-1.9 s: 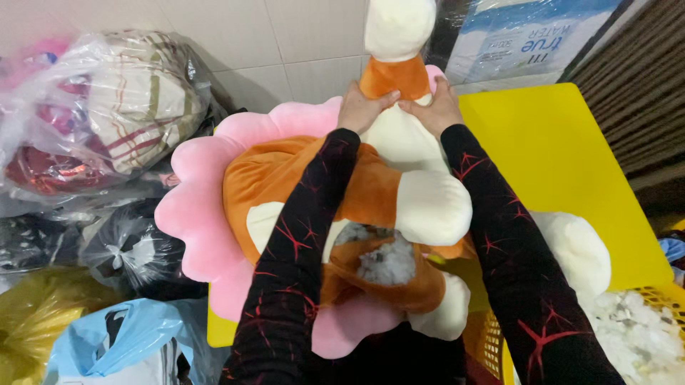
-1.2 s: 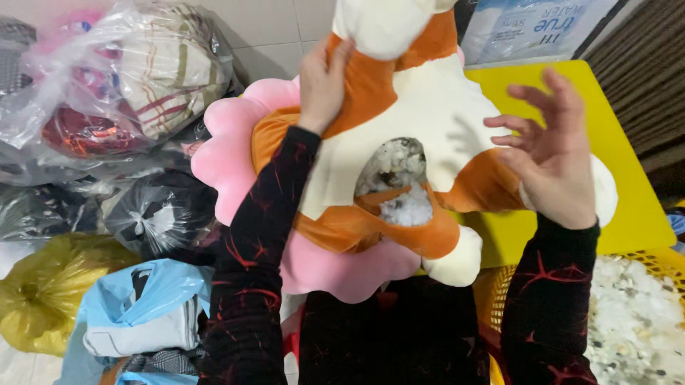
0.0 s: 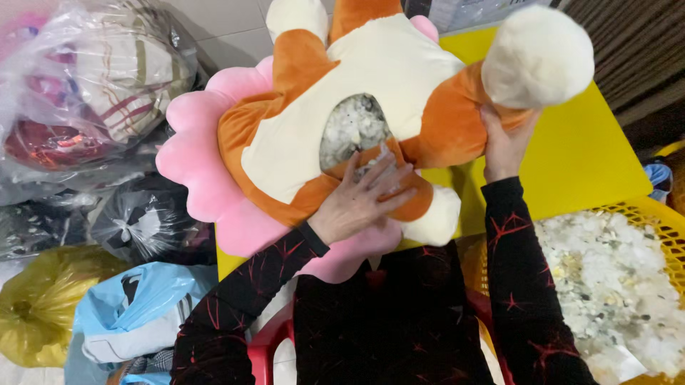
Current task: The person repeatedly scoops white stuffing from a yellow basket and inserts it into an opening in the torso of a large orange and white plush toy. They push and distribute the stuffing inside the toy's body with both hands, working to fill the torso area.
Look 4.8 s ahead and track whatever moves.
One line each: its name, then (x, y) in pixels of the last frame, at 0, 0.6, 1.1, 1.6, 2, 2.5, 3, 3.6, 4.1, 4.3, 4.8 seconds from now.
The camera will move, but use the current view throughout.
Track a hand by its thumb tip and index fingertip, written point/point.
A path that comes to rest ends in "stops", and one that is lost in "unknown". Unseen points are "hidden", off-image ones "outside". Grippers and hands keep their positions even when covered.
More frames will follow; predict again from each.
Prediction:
orange and white plush toy with pink mane: (348, 112) (353, 112) (342, 125) (342, 128) (322, 123) (303, 101) stops
handful of white stuffing: hidden hidden hidden hidden hidden hidden hidden (644, 292) (641, 299) (661, 302) outside
left hand: (386, 212)/(417, 187) (329, 176)/(330, 153) (364, 238)/(377, 214) (368, 269)/(378, 191) (430, 297)/(434, 235) (593, 330)/(600, 305) (584, 317)/(589, 298) (639, 335)/(618, 257) (616, 299)/(623, 275) (654, 328)/(634, 258) outside
right hand: (484, 111)/(525, 88) (492, 134)/(503, 121) (487, 173)/(484, 175) (479, 228)/(499, 193) (601, 300)/(630, 280) (550, 333)/(582, 311) (541, 307)/(545, 290) (640, 317)/(671, 294) (660, 318)/(684, 294) (683, 324)/(677, 321) (660, 339)/outside

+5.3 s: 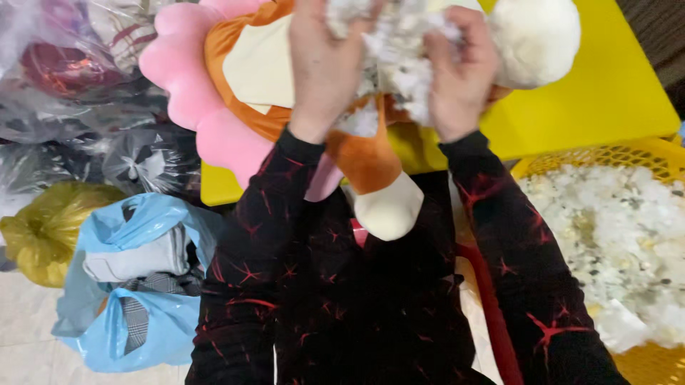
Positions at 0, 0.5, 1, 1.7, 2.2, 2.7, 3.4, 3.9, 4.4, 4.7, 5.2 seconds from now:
orange and white plush toy with pink mane: (284, 59) (349, 50) (353, 43) (360, 54) (322, 31) (322, 31) (322, 31) (337, 44) (348, 37) (349, 43) (355, 47)
handful of white stuffing: (398, 43) (346, 55) hidden hidden hidden hidden hidden hidden hidden hidden hidden
handful of white stuffing: hidden hidden hidden hidden hidden (510, 249) (577, 203) (344, 65) (352, 38) (369, 41) (367, 51)
left hand: (359, 28)/(354, 5) (334, 87)/(316, 20) (393, 86)/(407, 82) (431, 113)/(413, 98) (501, 210)/(517, 204) (530, 231)/(549, 224) (549, 243)/(535, 164) (335, 91)/(312, 27) (352, 75)/(341, 35) (368, 74)/(366, 60) (385, 89)/(387, 84)
right hand: (428, 37)/(439, 21) (427, 60)/(398, 43) (412, 54)/(407, 52) (501, 149)/(493, 131) (515, 264)/(546, 218) (513, 252)/(522, 228) (556, 206)/(593, 176) (370, 74)/(350, 23) (370, 59)/(361, 57) (401, 64)/(413, 65) (413, 55)/(417, 56)

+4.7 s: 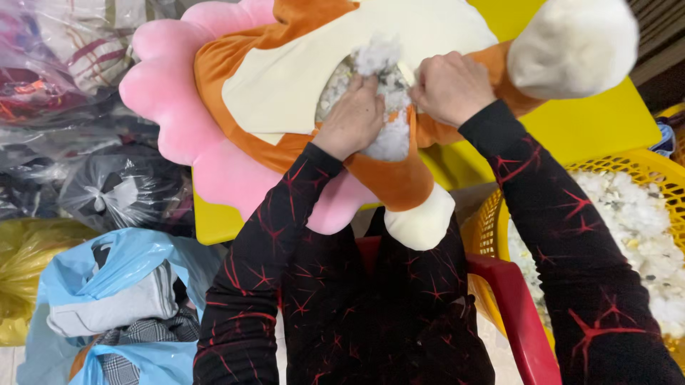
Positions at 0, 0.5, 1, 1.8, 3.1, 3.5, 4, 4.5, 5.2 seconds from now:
handful of white stuffing: (379, 64) (380, 76) (358, 80) (369, 100) hidden hidden hidden hidden hidden
left hand: (380, 100)/(375, 83) (403, 117)/(401, 110) (352, 168)/(374, 116) (327, 172)/(345, 160) (411, 156)/(379, 84) (403, 157)/(404, 145) (339, 180)/(364, 159) (344, 189)/(351, 173) (409, 222)/(396, 188)
right hand: (418, 89)/(430, 89) (432, 81)/(435, 80) (416, 122)/(387, 98) (418, 148)/(390, 113) (473, 135)/(464, 93) (476, 103)/(477, 68) (426, 191)/(402, 127) (377, 215)/(371, 158) (375, 184)/(372, 159)

